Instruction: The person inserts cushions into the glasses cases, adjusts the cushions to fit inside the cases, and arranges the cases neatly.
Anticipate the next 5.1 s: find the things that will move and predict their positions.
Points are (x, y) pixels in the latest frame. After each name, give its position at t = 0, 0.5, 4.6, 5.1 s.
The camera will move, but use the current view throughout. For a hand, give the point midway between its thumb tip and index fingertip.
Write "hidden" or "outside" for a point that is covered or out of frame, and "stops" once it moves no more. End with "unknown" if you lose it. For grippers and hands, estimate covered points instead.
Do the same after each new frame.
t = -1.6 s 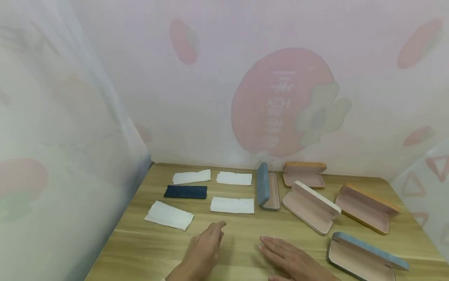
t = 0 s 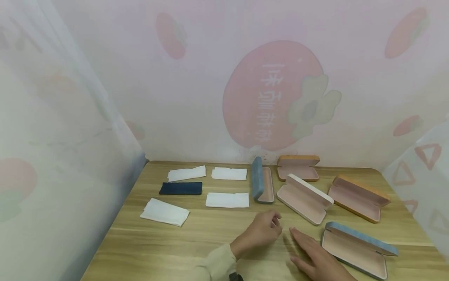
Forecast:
blue-grey glasses case: (358, 249) (358, 249) (327, 245) (312, 240)
left hand: (271, 222) (283, 228) (291, 243) (282, 239)
right hand: (281, 240) (293, 244) unknown

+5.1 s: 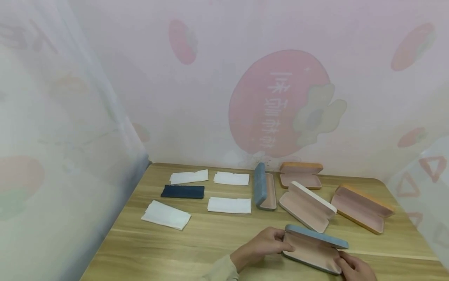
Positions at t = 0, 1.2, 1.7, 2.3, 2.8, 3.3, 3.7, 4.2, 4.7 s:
blue-grey glasses case: (314, 248) (292, 239) (286, 237) stops
left hand: (285, 246) (263, 235) (252, 231) (221, 227) (201, 224) (196, 221) (199, 211) stops
right hand: (326, 251) (302, 240) (298, 237) (312, 229) (258, 225) (219, 225) (223, 211) (227, 211) (227, 213)

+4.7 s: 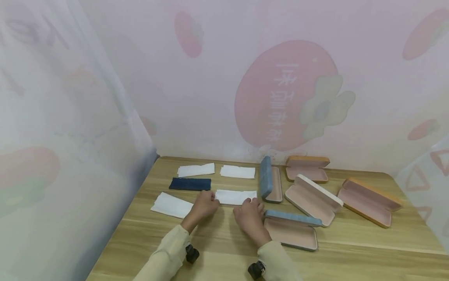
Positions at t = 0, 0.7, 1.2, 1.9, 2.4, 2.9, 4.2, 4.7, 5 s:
white cloth cushion: (236, 197) (236, 196) (230, 198) (227, 199) (226, 198) (226, 199) (223, 209) (230, 217) (237, 221)
left hand: (206, 201) (210, 199) (203, 201) (203, 195) (203, 198) (203, 196) (197, 204) (203, 210) (211, 214)
right hand: (234, 206) (233, 205) (236, 196) (238, 198) (236, 198) (235, 195) (232, 202) (239, 211) (247, 215)

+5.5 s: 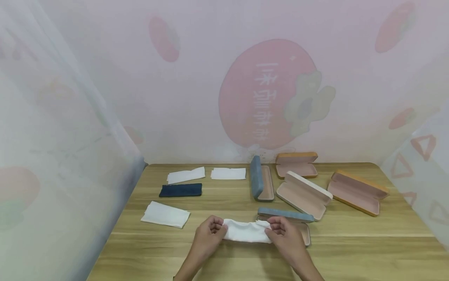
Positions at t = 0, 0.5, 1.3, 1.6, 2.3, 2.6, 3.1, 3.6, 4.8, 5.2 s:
white cloth cushion: (247, 231) (264, 233) (279, 231) (282, 230) stops
left hand: (218, 224) (234, 224) (248, 223) (251, 222) (253, 222) (253, 222) (253, 222) (251, 223) (252, 208) (252, 210)
right hand: (257, 224) (275, 226) (291, 225) (294, 225) (298, 225) (297, 225) (302, 222) (301, 221) (302, 216) (300, 216)

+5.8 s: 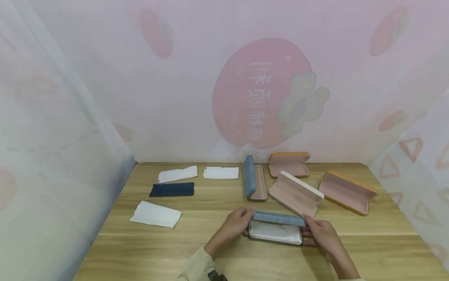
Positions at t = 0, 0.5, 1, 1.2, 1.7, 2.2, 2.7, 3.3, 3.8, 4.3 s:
blue-grey glasses case: (277, 227) (277, 227) (277, 227) (277, 227) (277, 229) (277, 230) (277, 229) (276, 229) (264, 232) (247, 237)
left hand: (245, 212) (246, 210) (246, 212) (247, 212) (244, 219) (243, 221) (245, 222) (244, 222) (234, 226) (217, 230)
right hand: (291, 219) (292, 220) (292, 220) (292, 221) (292, 224) (292, 224) (291, 225) (289, 226) (278, 228) (261, 229)

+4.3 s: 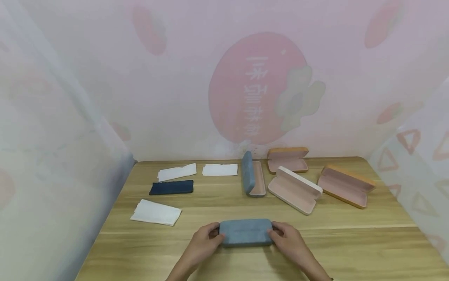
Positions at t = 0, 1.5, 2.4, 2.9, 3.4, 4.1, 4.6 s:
blue-grey glasses case: (246, 233) (179, 247) (163, 251) stops
left hand: (216, 227) (149, 244) (131, 249) (121, 246) (184, 231) (232, 209) (242, 204)
right hand: (260, 225) (196, 232) (182, 233) (195, 233) (238, 212) (261, 189) (252, 164)

